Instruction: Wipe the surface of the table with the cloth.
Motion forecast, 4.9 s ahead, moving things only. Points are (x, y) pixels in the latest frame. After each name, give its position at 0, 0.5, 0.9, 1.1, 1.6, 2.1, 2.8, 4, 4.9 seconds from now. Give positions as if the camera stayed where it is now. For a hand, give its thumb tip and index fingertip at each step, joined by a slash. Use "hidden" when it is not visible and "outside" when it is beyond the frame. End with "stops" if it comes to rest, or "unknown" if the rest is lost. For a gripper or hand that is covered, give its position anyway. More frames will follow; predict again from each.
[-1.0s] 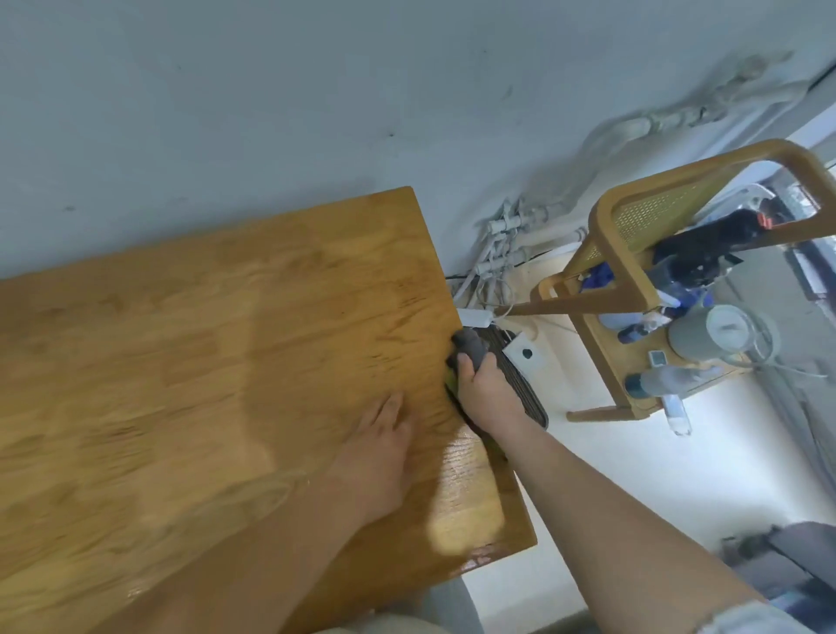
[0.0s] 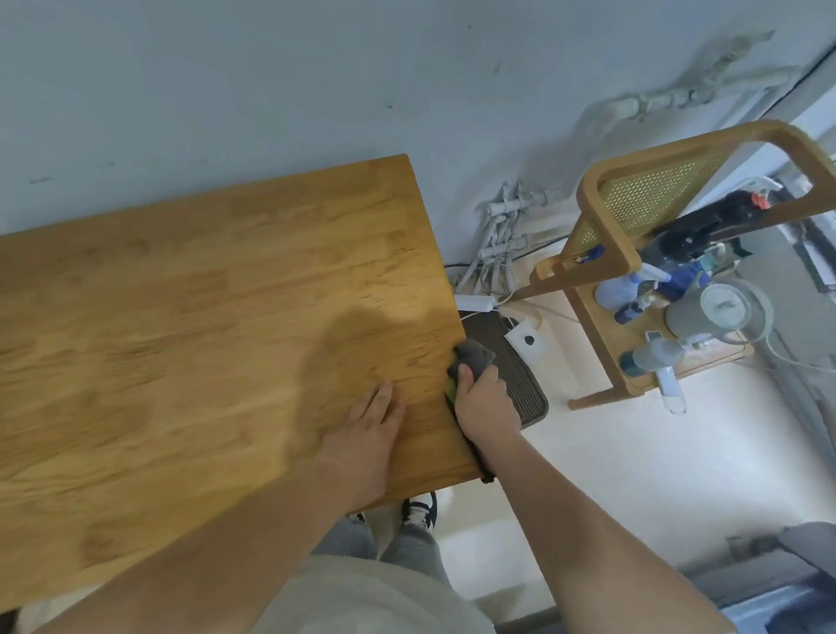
gray and green cloth: (469, 370) (468, 379) (495, 448) (439, 476) (422, 474) (490, 459) (362, 492) (263, 525) (107, 573)
left hand: (387, 456)/(401, 392) (393, 468)/(399, 409) (369, 489)/(381, 433) (312, 502)/(332, 448) (293, 502)/(324, 447) (299, 493)/(326, 448) (241, 493)/(270, 460) (133, 547)/(166, 512) outside/(5, 544)
right hand: (463, 365)/(484, 371) (466, 373)/(477, 381) (492, 441)/(501, 455) (429, 460)/(438, 481) (427, 458)/(455, 495) (498, 449)/(513, 472) (352, 484)/(391, 508) (264, 511)/(300, 534) (93, 562)/(141, 581)

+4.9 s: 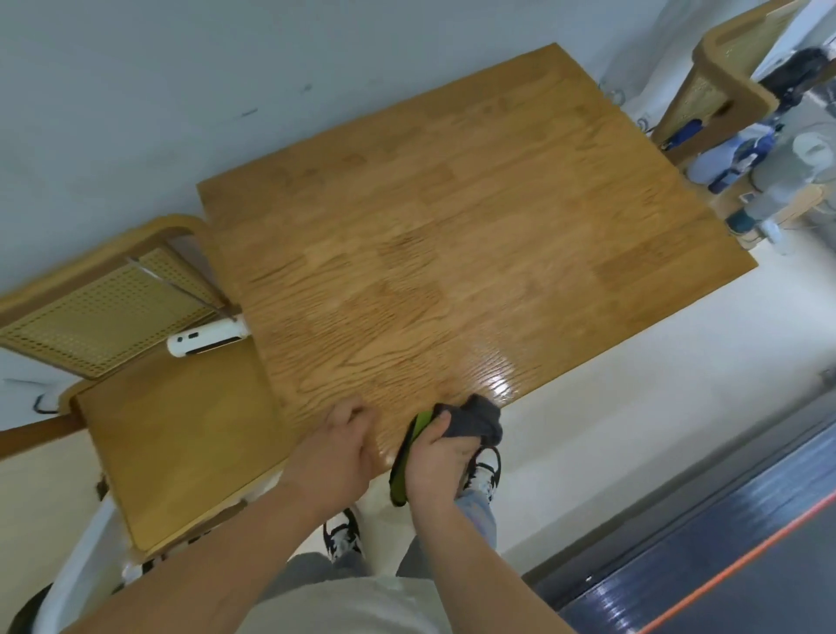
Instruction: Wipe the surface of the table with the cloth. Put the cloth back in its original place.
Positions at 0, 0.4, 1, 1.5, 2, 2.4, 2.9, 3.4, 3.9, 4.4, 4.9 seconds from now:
gray and green cloth: (447, 429) (400, 453) (285, 523) (205, 519) (226, 539) (289, 523) (149, 624) outside outside outside outside
left hand: (368, 444)/(376, 408) (291, 496)/(306, 450) (216, 535)/(227, 494) (139, 513)/(187, 505) (161, 502)/(164, 474) (189, 494)/(203, 478) outside/(134, 592) outside outside unknown
right hand: (442, 415)/(469, 434) (417, 428)/(438, 444) (311, 489)/(312, 513) (225, 450)/(209, 463) (266, 527)/(217, 496) (322, 481)/(297, 471) (131, 592)/(132, 613) outside outside outside outside

